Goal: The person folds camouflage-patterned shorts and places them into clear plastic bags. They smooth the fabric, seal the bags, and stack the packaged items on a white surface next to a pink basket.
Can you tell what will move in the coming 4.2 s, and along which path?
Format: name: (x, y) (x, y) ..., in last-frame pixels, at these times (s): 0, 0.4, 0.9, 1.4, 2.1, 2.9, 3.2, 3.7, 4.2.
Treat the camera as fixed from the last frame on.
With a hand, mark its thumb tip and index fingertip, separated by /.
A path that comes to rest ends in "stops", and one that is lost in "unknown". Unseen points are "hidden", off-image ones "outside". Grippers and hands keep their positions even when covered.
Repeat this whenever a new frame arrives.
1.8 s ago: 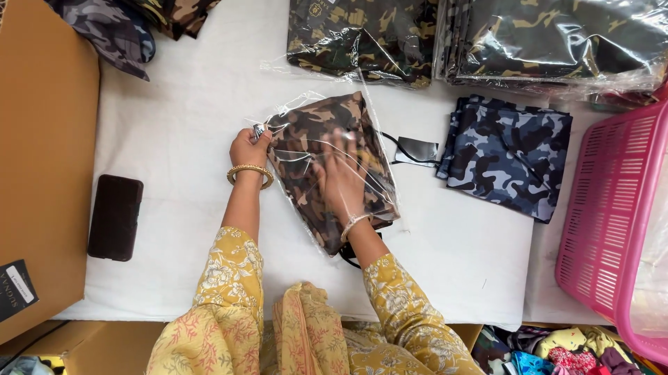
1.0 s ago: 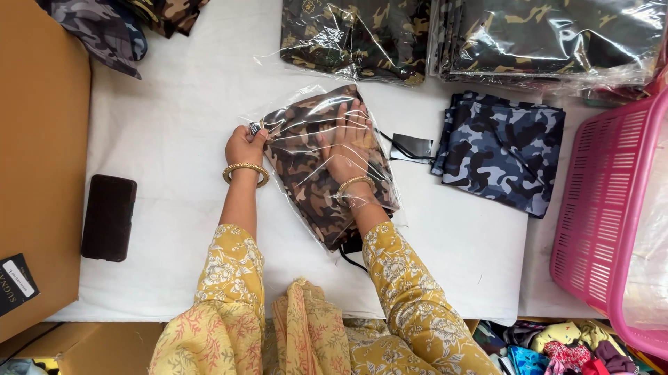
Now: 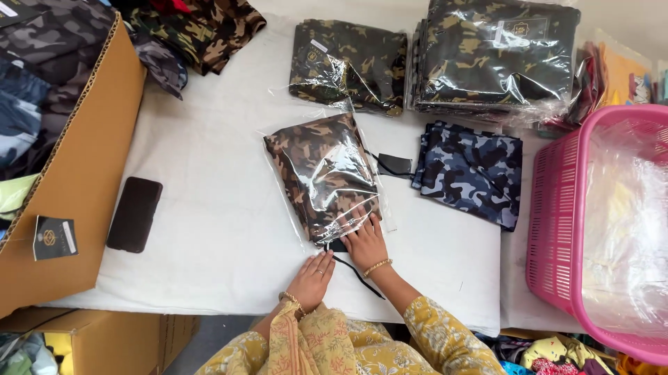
clear plastic bag: (325, 175) (324, 179) (318, 187) (312, 184) (314, 186) (315, 179) stops
left hand: (322, 281)/(330, 260) (303, 283)/(318, 263) (304, 241)/(316, 227) (306, 227)/(308, 222) (305, 240)/(318, 234) (307, 239)/(318, 225) (311, 233)/(316, 228) (311, 237)/(314, 228) (314, 230)/(317, 225)
right hand: (342, 237)/(338, 213) (353, 253)/(356, 227) (326, 277)/(321, 255) (319, 263)/(322, 241) (345, 264)/(348, 263) (333, 245)/(331, 242) (337, 253)/(333, 251) (341, 251)/(332, 245) (333, 233)/(339, 219)

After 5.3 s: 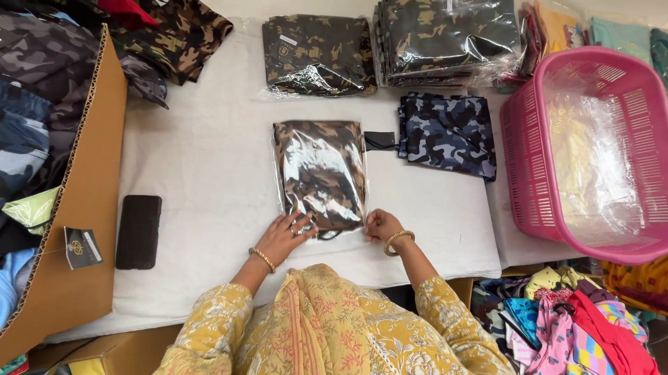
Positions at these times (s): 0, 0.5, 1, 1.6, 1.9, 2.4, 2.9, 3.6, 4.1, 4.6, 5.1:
brown camouflage shorts: (320, 175) (320, 155) (320, 157) (317, 166) (318, 167) (314, 164) (315, 164) (317, 160) stops
clear plastic bag: (320, 179) (320, 163) (320, 159) (317, 167) (318, 167) (314, 164) (315, 164) (317, 160) stops
left hand: (292, 234)/(317, 226) (282, 233)/(301, 218) (290, 236)/(293, 220) (288, 213)/(283, 216) (283, 206)/(278, 215) (284, 217)/(282, 215) (282, 203)/(278, 209) (284, 201)/(278, 199) (315, 185)/(307, 160) (311, 185)/(304, 160) (297, 201)/(262, 175)
right hand: (366, 227)/(368, 224) (370, 221)/(354, 211) (361, 204)/(360, 204) (361, 203)/(362, 205) (359, 201)/(363, 204) (360, 197)/(363, 200) (360, 199)/(362, 202) (332, 187)/(334, 165) (337, 189)/(336, 168) stops

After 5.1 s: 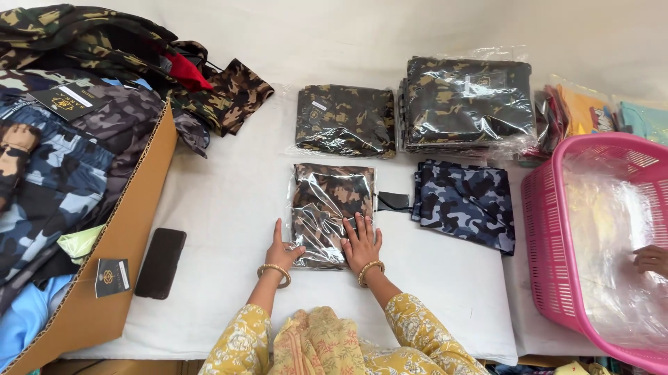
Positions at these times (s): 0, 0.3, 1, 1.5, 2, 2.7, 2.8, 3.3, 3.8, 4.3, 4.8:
brown camouflage shorts: (332, 214) (329, 210) (335, 98) (343, 114) (343, 111) (343, 116) stops
clear plastic bag: (332, 214) (329, 210) (335, 98) (339, 115) (341, 111) (341, 117) stops
clear plastic bag: hidden hidden hidden hidden hidden hidden hidden hidden hidden (609, 250) (417, 220)
left hand: (303, 248)/(275, 219) (305, 238)/(279, 210) (306, 235)/(295, 211) (303, 230)/(293, 205) (304, 231)/(294, 206) (305, 232)/(296, 208) (297, 232)/(292, 213) (312, 283)/(309, 254) (295, 280)/(296, 264) (299, 275)/(298, 263) (347, 260)/(345, 238)
right hand: (345, 239)/(346, 218) (338, 272)/(344, 247) (381, 109)/(390, 99) (384, 122)/(393, 113) (372, 119)/(386, 101) (329, 302)/(316, 281) (354, 280)/(349, 258) (399, 215)/(414, 195) (537, 261)/(556, 251) (572, 252)/(580, 260) (364, 255)/(369, 252)

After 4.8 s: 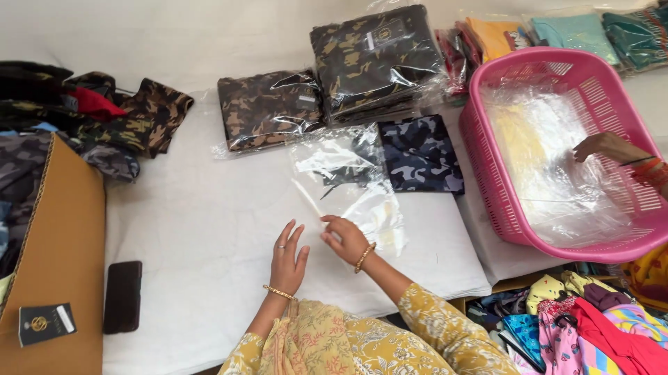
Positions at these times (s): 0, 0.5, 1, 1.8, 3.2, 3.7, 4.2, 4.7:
blue camouflage shorts: (413, 155) (413, 155) (404, 152) (329, 199) (318, 216) (268, 223) (290, 231) (287, 236)
clear plastic bag: (347, 187) (288, 204) (259, 217) stops
left hand: (306, 247)/(299, 226) (287, 268)/(289, 243) (273, 270)/(272, 259) (262, 244)/(256, 228) (336, 239)/(336, 229) (185, 234)/(178, 232) (206, 255)/(201, 255) (202, 261)/(196, 261)
right hand: (323, 237)/(327, 233) (338, 227)/(334, 216) (359, 162)/(379, 142) (382, 200)/(380, 193) (353, 215)/(359, 212) (367, 218)/(384, 201) (367, 207)/(372, 196) (313, 227)/(315, 223)

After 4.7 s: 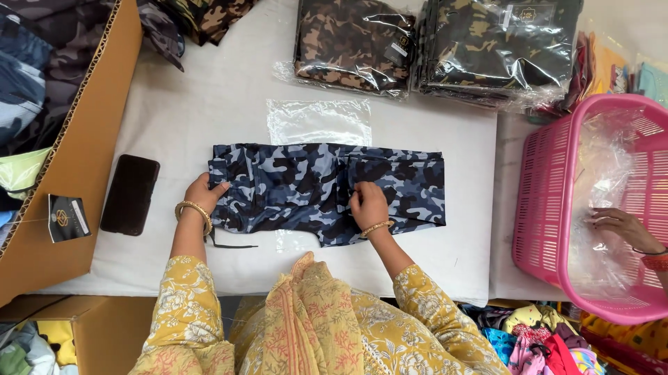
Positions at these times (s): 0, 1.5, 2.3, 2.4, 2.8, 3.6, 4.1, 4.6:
blue camouflage shorts: (328, 192) (371, 195) (381, 191) (382, 191) (383, 187) (382, 189) (383, 186) (376, 188)
left hand: (227, 186)/(219, 183) (336, 189)/(336, 180) (343, 225)/(351, 201) (348, 225)/(351, 201) (368, 235)/(377, 214) (369, 232)/(377, 216) (367, 232)/(377, 215) (411, 224)/(423, 217)
right hand: (357, 192)/(359, 188) (395, 197)/(396, 193) (456, 219)/(454, 215) (458, 224)/(459, 220) (443, 214)/(441, 202) (458, 205)/(461, 205) (441, 204)/(448, 195) (433, 196)/(438, 188)

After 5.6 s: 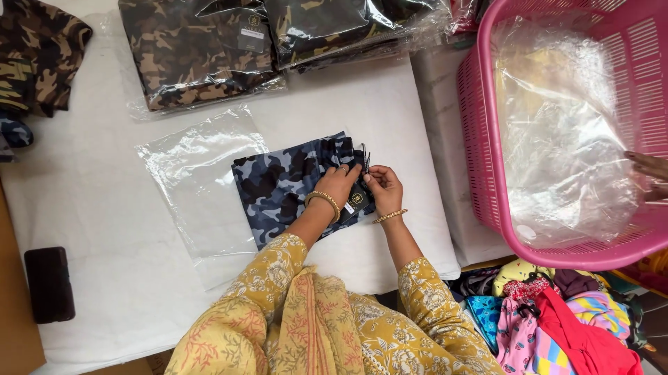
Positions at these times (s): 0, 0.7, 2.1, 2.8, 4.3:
blue camouflage shorts: (301, 187) (295, 191) (265, 196) (247, 198) (284, 241)
left hand: (343, 184)/(359, 164) (336, 194)/(339, 188) (220, 217)/(220, 216) (286, 259)/(276, 232) (224, 244)/(223, 239)
right hand: (365, 177)/(369, 169) (351, 195)/(348, 191) (298, 188)/(302, 164) (259, 218)/(270, 191) (292, 251)/(297, 237)

